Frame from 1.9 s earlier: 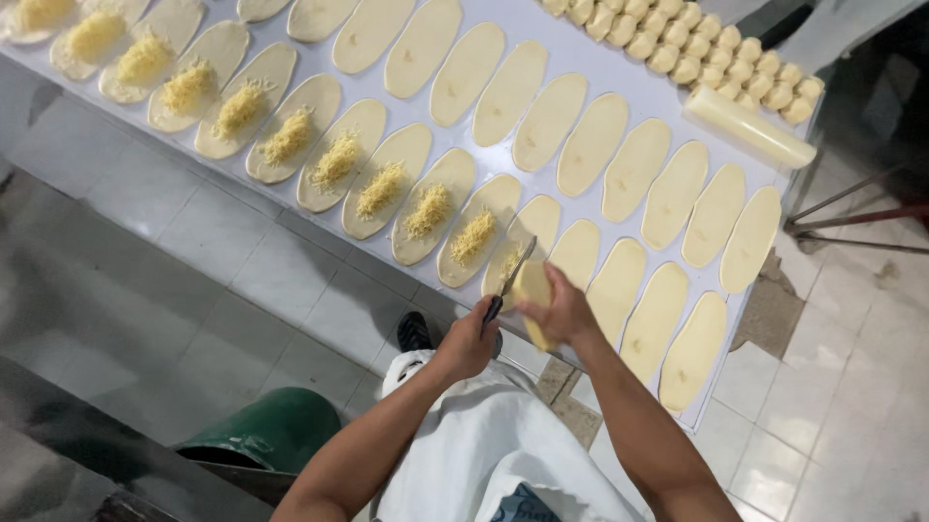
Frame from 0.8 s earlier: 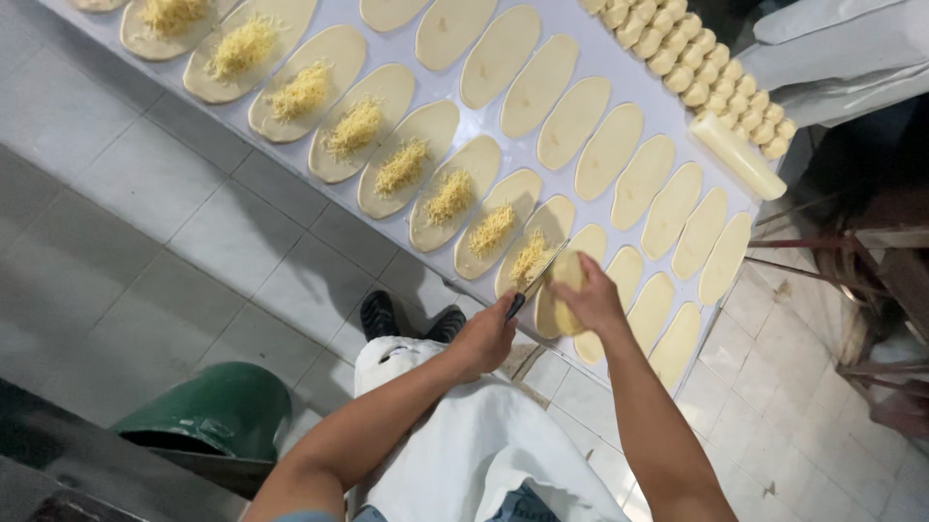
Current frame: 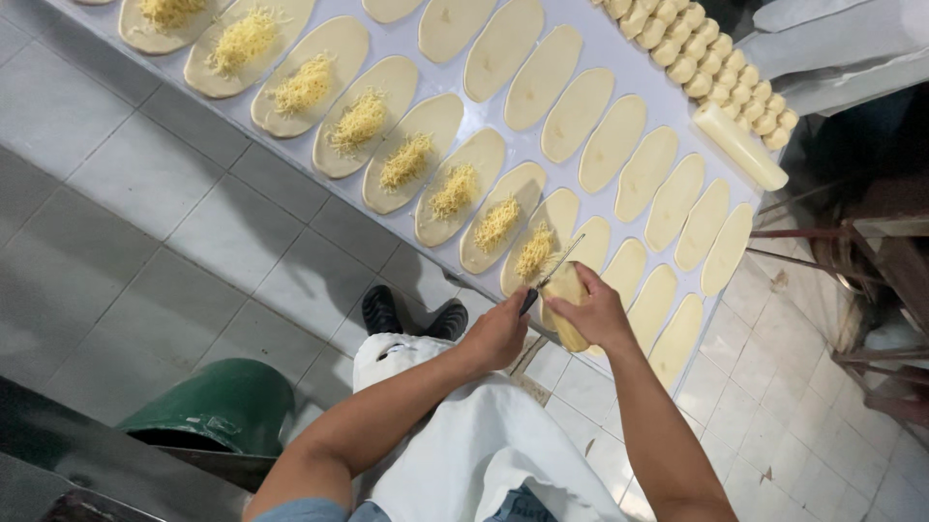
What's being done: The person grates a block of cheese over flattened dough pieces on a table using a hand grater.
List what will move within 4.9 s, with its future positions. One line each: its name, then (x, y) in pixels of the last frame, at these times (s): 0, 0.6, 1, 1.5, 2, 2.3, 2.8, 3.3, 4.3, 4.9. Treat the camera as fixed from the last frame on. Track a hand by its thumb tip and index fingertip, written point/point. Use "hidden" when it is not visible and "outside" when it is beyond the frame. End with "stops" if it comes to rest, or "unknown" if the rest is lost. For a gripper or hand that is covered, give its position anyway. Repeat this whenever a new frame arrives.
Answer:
flat metal grater with black handle: (550, 271) (560, 282) (538, 279) (530, 277) (536, 272) (542, 275) (546, 278) (550, 276) (559, 270) (535, 274)
yellow block of cheese: (566, 306) (583, 328) (572, 281) (564, 275) (548, 297) (569, 276) (559, 302) (587, 269) (594, 307) (559, 283)
right hand: (556, 293)/(581, 260) (604, 310)/(582, 294) (556, 280)/(580, 250) (548, 278)/(567, 244) (540, 300)/(557, 264) (551, 282)/(574, 248) (551, 297)/(570, 264) (564, 281)/(584, 253) (624, 292)/(581, 279) (575, 267)/(559, 262)

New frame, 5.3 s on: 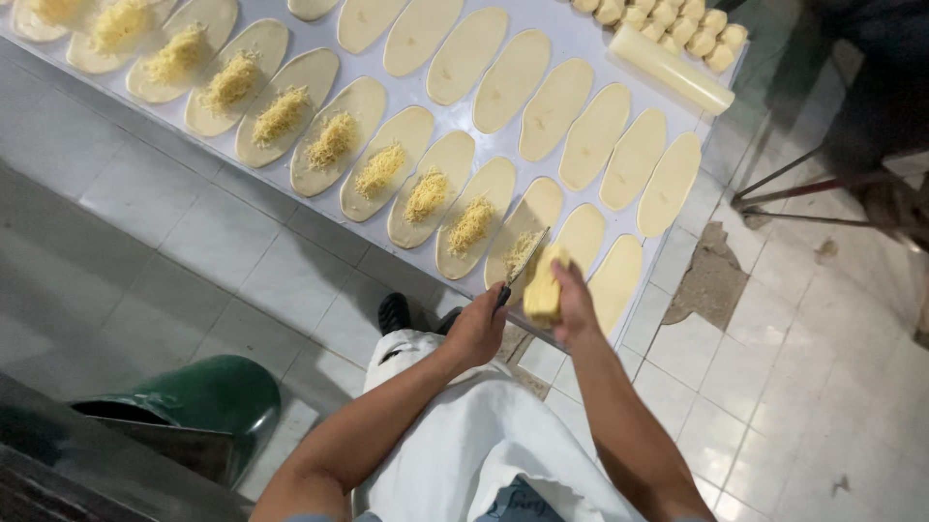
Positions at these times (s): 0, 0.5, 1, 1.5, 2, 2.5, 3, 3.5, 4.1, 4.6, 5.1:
flat metal grater with black handle: (523, 265) (532, 269) (539, 269) (544, 271) (546, 270) (549, 276) (552, 275) (538, 272) (531, 291) (525, 279) (533, 281)
yellow block of cheese: (544, 286) (551, 303) (572, 270) (577, 280) (562, 306) (581, 286) (585, 280) (595, 295) (567, 288) (548, 307) (560, 305)
left hand: (504, 309)/(505, 284) (513, 309)/(513, 285) (517, 313)/(517, 286) (523, 313)/(522, 287) (524, 314)/(524, 287) (526, 320)/(526, 294) (527, 321)/(527, 291) (511, 329)/(513, 297) (514, 340)/(512, 315) (510, 326)/(508, 303) (516, 323)/(516, 307)
right hand: (559, 261)/(554, 253) (563, 272)/(562, 260) (578, 253)/(577, 246) (582, 259)/(583, 251) (573, 279)/(573, 267) (586, 267)/(585, 259) (588, 264)/(588, 253) (618, 278)/(591, 268) (558, 280)/(570, 259) (540, 287)/(558, 260) (549, 289)/(572, 259)

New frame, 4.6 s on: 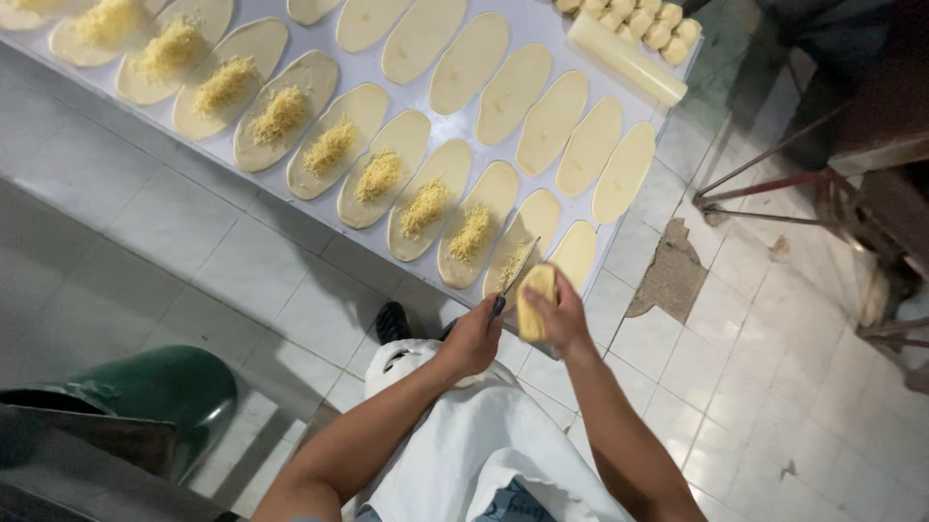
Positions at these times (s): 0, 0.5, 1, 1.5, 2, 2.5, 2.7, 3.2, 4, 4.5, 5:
flat metal grater with black handle: (515, 273) (524, 276) (534, 276) (534, 277) (540, 274) (540, 278) (540, 274) (546, 278) (524, 281) (525, 283) (536, 286)
yellow block of cheese: (536, 302) (547, 300) (571, 270) (561, 297) (557, 309) (579, 276) (559, 304) (595, 302) (559, 277) (561, 285) (555, 315)
left hand: (500, 319)/(498, 296) (505, 316)/(506, 300) (512, 319)/(513, 300) (516, 314)/(519, 297) (521, 317)/(520, 294) (520, 322)/(520, 305) (520, 319)/(521, 299) (521, 325)/(522, 298) (506, 322)/(504, 304) (510, 321)/(513, 304) (517, 324)/(519, 304)
right hand: (529, 281)/(546, 255) (537, 284)/(560, 255) (555, 270)/(582, 240) (547, 287)/(572, 252) (549, 294)/(570, 261) (562, 280)/(583, 251) (552, 290)/(574, 260) (607, 287)/(599, 273) (543, 283)/(564, 252) (547, 283)/(567, 254) (546, 303)/(565, 274)

